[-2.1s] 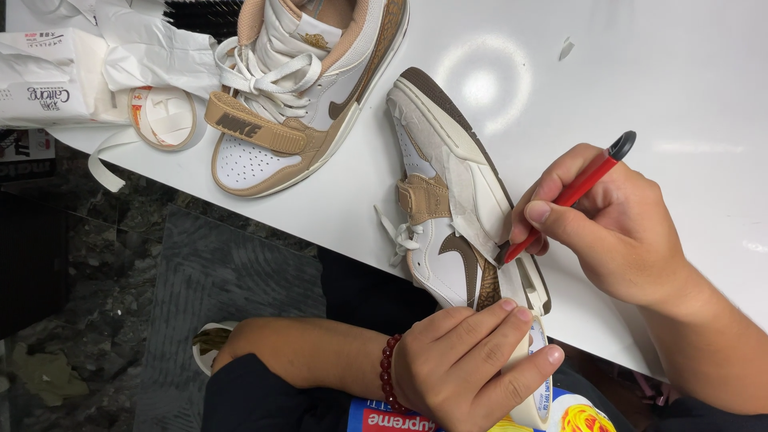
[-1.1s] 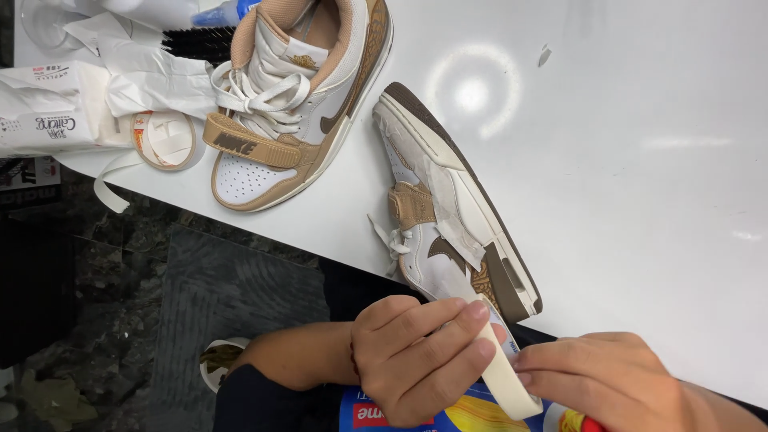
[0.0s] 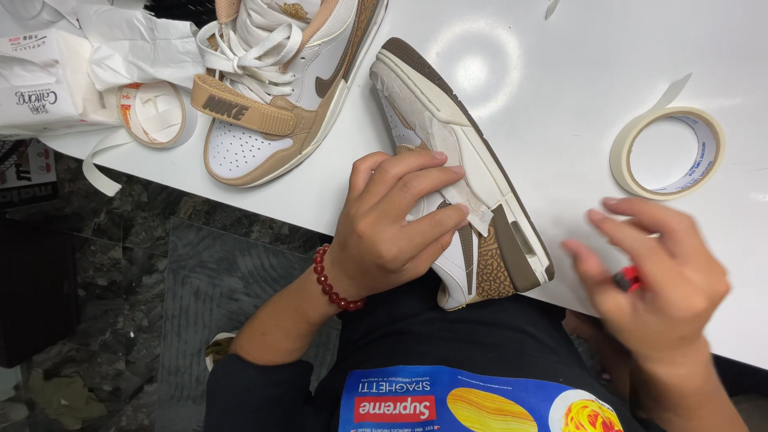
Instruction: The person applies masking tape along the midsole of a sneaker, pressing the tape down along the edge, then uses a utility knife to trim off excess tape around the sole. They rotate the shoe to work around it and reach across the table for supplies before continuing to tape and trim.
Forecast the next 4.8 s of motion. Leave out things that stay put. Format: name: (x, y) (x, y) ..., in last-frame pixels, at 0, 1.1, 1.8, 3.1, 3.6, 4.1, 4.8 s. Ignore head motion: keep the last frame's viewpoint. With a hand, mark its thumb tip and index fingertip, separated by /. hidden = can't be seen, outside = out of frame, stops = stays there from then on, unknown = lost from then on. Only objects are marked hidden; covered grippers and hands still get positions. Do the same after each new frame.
red utility knife: (628, 280) (525, 286) (555, 253) (570, 242) (556, 251) (554, 244) (554, 243)
left hand: (456, 221)/(460, 208) (468, 215)/(448, 193) (450, 191)/(432, 151) (455, 181)/(465, 101) (463, 221)/(476, 192) (475, 226)/(474, 220) (466, 225)/(474, 221)
right hand: (570, 235)/(598, 210) (482, 247)/(486, 219) (489, 245)/(521, 188) (513, 234)/(531, 187) (493, 245)/(515, 193) (485, 247)/(511, 190) (484, 245)/(510, 187)

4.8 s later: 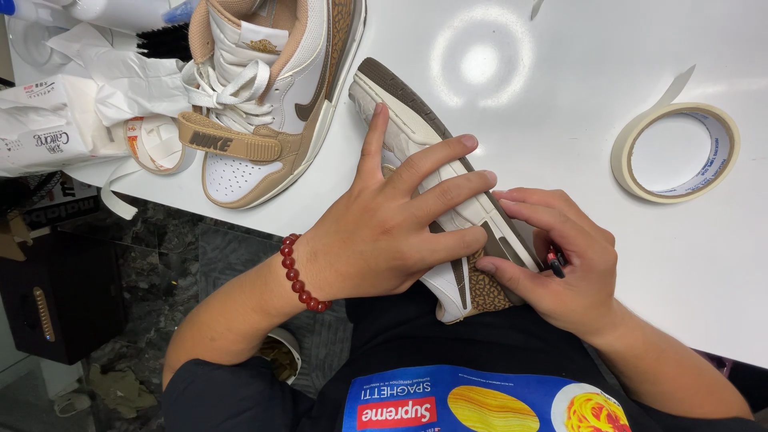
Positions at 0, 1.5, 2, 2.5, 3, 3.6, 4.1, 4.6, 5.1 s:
left hand: (457, 246)/(463, 244) (464, 242)/(460, 244) (465, 244)/(466, 241) (465, 243)/(460, 238) (451, 250)/(462, 225) (462, 276)/(474, 248) (463, 280)/(470, 251) (459, 274)/(451, 219) (458, 269)/(467, 235)
right hand: (481, 262)/(504, 203) (483, 263)/(510, 202) (483, 265)/(508, 203) (485, 261)/(510, 200) (487, 263)/(509, 203) (488, 256)/(507, 199) (487, 259)/(503, 202) (497, 257)/(512, 202) (496, 255)/(513, 200)

